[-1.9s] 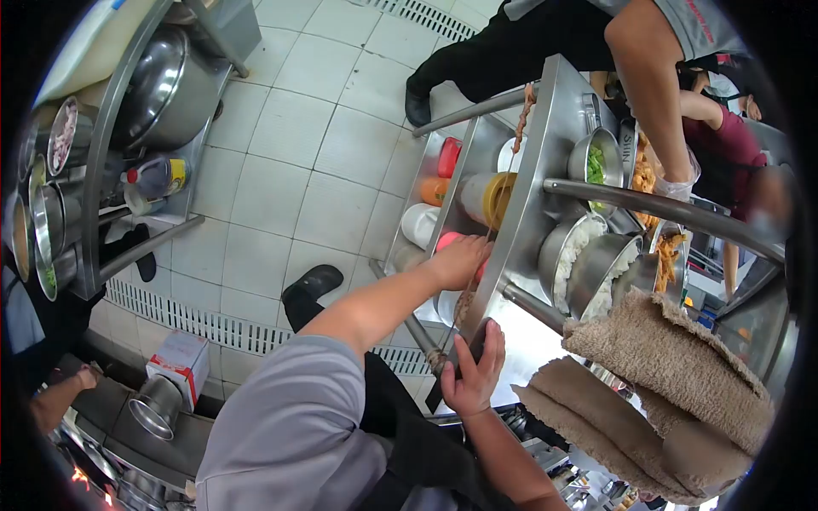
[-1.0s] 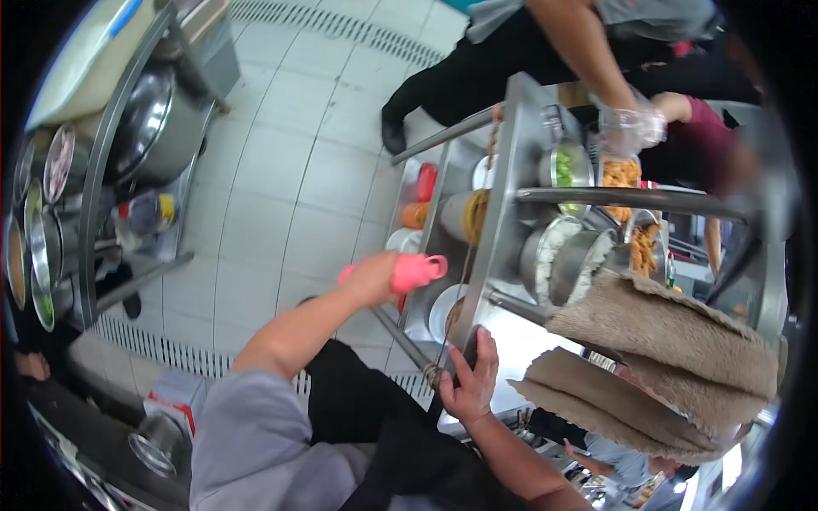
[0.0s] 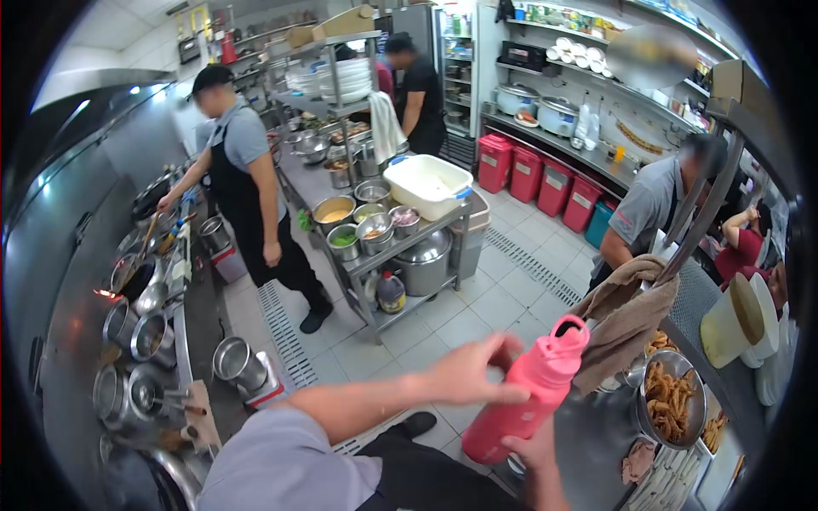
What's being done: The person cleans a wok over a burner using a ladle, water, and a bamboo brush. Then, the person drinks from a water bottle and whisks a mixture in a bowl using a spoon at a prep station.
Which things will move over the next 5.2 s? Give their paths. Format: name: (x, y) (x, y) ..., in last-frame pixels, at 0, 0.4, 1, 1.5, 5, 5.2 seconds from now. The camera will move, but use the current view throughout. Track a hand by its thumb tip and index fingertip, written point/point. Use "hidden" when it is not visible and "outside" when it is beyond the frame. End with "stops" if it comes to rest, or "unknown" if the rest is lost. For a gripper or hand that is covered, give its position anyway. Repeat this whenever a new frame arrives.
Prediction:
pink water bottle: (514, 411) (489, 480) (423, 400) (360, 385) (342, 320) (365, 357)
pink bottle lid with loop: (560, 347) (527, 466) (358, 358) (230, 303) hidden (263, 304)
left hand: (518, 404)/(519, 346) outside/(543, 487) (355, 414)/(358, 278) (237, 341)/(263, 259) unknown
right hand: (498, 438)/(529, 385) outside/(489, 431) (393, 413)/(483, 345) (331, 428)/(383, 331) (348, 398)/(390, 240) (344, 411)/(383, 303)

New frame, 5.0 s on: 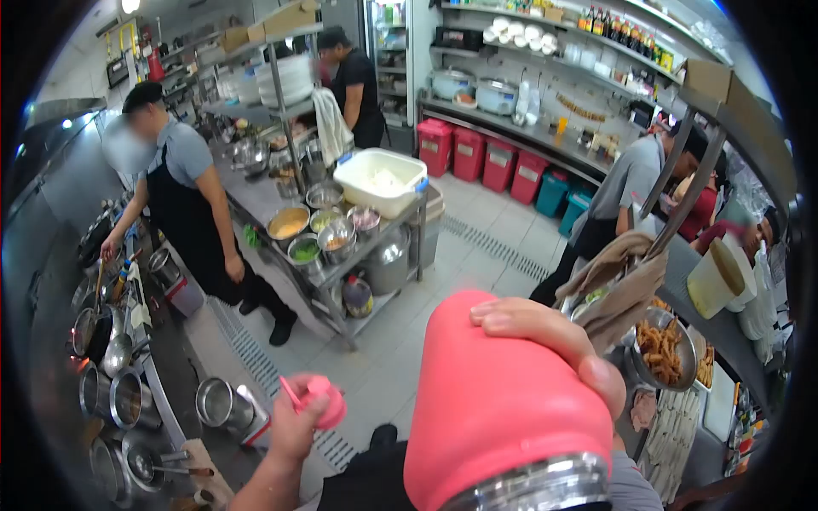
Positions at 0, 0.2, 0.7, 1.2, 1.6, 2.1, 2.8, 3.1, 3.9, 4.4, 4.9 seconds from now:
pink water bottle: (505, 409) (451, 410) (425, 407) (437, 401) (480, 409) (525, 419) (483, 340) (520, 342) (523, 330) (487, 342) (515, 352)
pink bottle lid with loop: hidden (286, 377) (406, 385) (416, 375) (465, 367) (538, 389) (487, 337) (522, 341) (528, 331) (505, 342) (542, 350)
right hand: (515, 472)/(575, 313) (432, 466)/(467, 351) (408, 444)/(436, 358) (421, 439)/(436, 356) (472, 443)/(475, 361) (521, 448)/(515, 376) (525, 371)/(526, 354) (529, 374)/(531, 361) (527, 384)/(530, 364) (491, 357)/(496, 337) (520, 371)/(523, 364)

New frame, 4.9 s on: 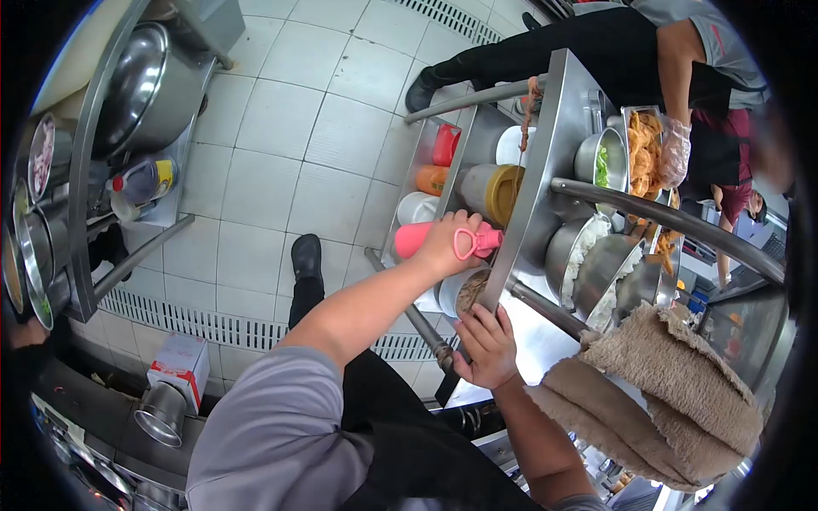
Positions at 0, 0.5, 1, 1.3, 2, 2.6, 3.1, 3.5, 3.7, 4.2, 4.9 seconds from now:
pink water bottle: (429, 240) (444, 233) (468, 227) (471, 233) hidden hidden hidden hidden hidden hidden hidden
pink bottle lid with loop: (482, 240) (482, 257) (483, 252) hidden hidden hidden hidden hidden hidden hidden hidden
brown towel: (658, 396) (658, 396) (658, 396) (658, 396) (658, 396) (682, 384) (636, 430) (639, 465) (638, 431) hidden hidden
left hand: (475, 260)/(473, 228) (487, 263)/(491, 239) (504, 260)/(514, 240) (496, 266)/(508, 249) (422, 251)/(413, 228) (644, 409)/(650, 393) (542, 469)/(534, 455) (631, 493)/(639, 486) (589, 457)/(579, 458) (512, 444)/(504, 442) outside
right hand: (457, 351)/(459, 324) (462, 349)/(461, 323) (462, 351)/(462, 326) (462, 353)/(465, 332) (467, 364)/(474, 351) (631, 469)/(657, 451) (628, 489)/(647, 452) (561, 498)/(551, 475) (512, 444)/(505, 429) (447, 484)/(441, 480) (225, 504)/(220, 495)

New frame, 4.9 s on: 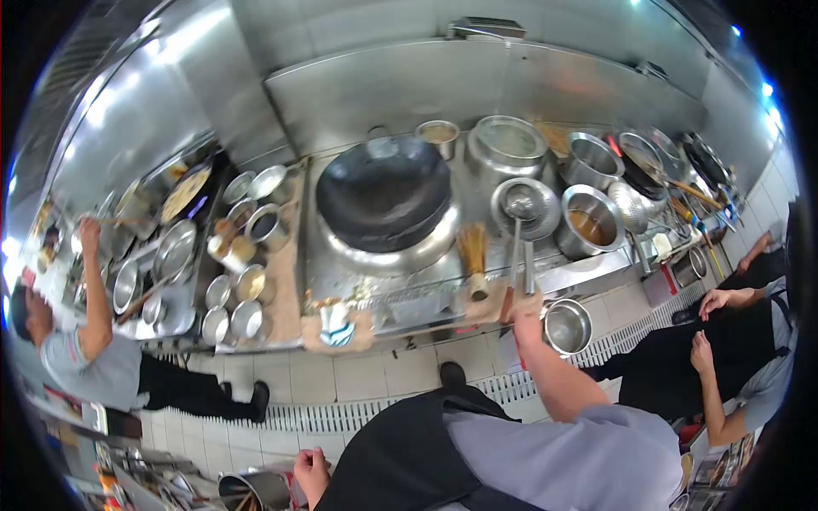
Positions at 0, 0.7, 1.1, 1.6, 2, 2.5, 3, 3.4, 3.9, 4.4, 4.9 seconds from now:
steel ladle with wooden handle: (520, 204) (525, 109) (508, 131) (514, 133) (537, 136) (532, 111) (500, 112) (512, 102) (505, 134) (450, 127) (424, 156)
left hand: (316, 446)/(319, 457) (383, 305)/(376, 303) (400, 251)/(396, 239) (492, 238)/(491, 238) (483, 223)/(482, 228) (480, 247)/(473, 234) (425, 281)/(421, 279) (408, 273)/(405, 269) (397, 233)/(386, 240) (402, 232)/(393, 242) (393, 241)/(387, 230)
right hand: (516, 307)/(520, 313) (552, 199)/(552, 199) (536, 166)/(533, 168) (564, 219)/(553, 220) (567, 268)/(562, 266) (556, 185)/(556, 190) (502, 114)/(505, 114) (534, 149)/(535, 153) (535, 154)/(529, 158) (513, 178)/(494, 179) (471, 271)/(469, 263)

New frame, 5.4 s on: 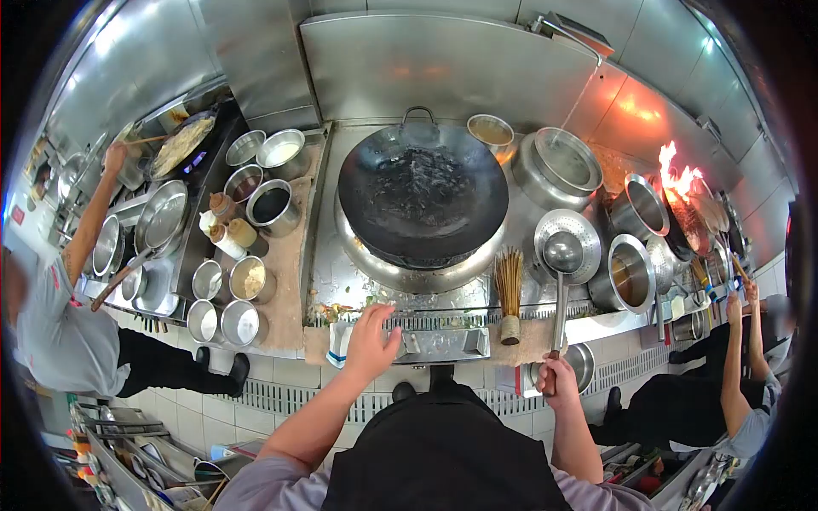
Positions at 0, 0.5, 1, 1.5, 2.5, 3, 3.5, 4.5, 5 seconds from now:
steel ladle with wooden handle: (562, 253) (565, 235) stops
black wok: (423, 192) (423, 192) (421, 190) (419, 189) (420, 190) (421, 189) (421, 191) (437, 199) (458, 182)
bamboo wok brush: (509, 294) (511, 288) (498, 197) (413, 221) (429, 234) (429, 243) (475, 140) (489, 300) (493, 303)
left hand: (398, 329)/(392, 309) (440, 296)/(437, 266) (440, 281)/(437, 260) (437, 280)/(433, 259) (431, 282)/(433, 258) (432, 284)/(435, 258) (431, 276)/(432, 260) (464, 314)/(445, 307) (478, 306)/(467, 298)
right hand: (550, 360)/(547, 356) (502, 324)/(519, 307) (543, 236)/(538, 204) (430, 226)/(434, 225) (452, 231)/(450, 228) (456, 250)/(455, 243) (500, 173)/(503, 155) (506, 360)/(522, 325) (500, 360)/(520, 329)

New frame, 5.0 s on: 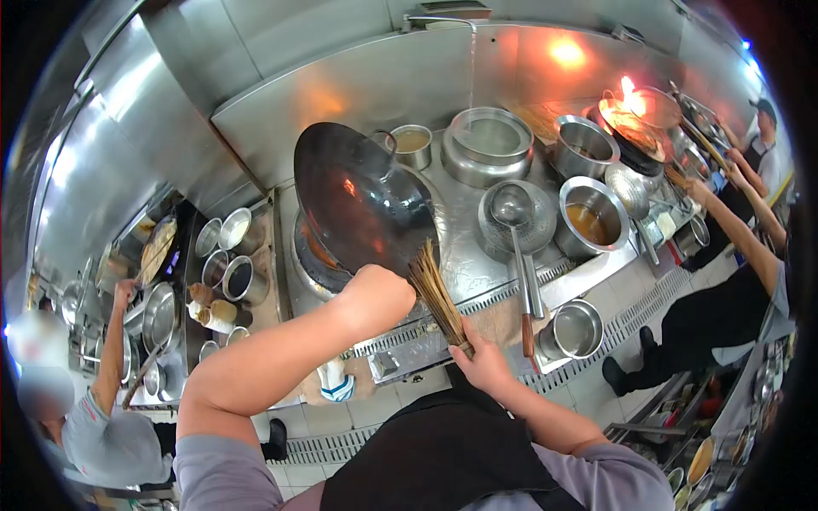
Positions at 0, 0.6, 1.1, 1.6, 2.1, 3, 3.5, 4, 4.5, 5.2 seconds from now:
black wok: (366, 204) (354, 236) (350, 227) stops
bamboo wok brush: (440, 299) (413, 160) (359, 152) (362, 140) (357, 182) (386, 151) (398, 203) (431, 313) (333, 356) (295, 336)
white cloth with blue stripes: (335, 381) (335, 381) (335, 381) (335, 381) (335, 381) (335, 381) (335, 381) (336, 373) (325, 422) (338, 454)
left hand: (398, 308)/(386, 305) (380, 301)/(364, 307) (381, 283)/(372, 287) (375, 283)/(372, 290) (371, 290)/(371, 291) (378, 285)/(374, 293) (370, 293)/(361, 282) (339, 380)/(317, 376) (309, 425)/(310, 414) (316, 458)/(328, 448)
right hand: (455, 350)/(467, 315) (444, 186)/(441, 174) (362, 195)/(370, 177) (367, 177)/(375, 165) (369, 196)/(378, 183) (404, 163)/(399, 155) (420, 205)/(412, 193) (440, 320)/(445, 323) (356, 359)/(354, 348) (313, 340)/(317, 333)

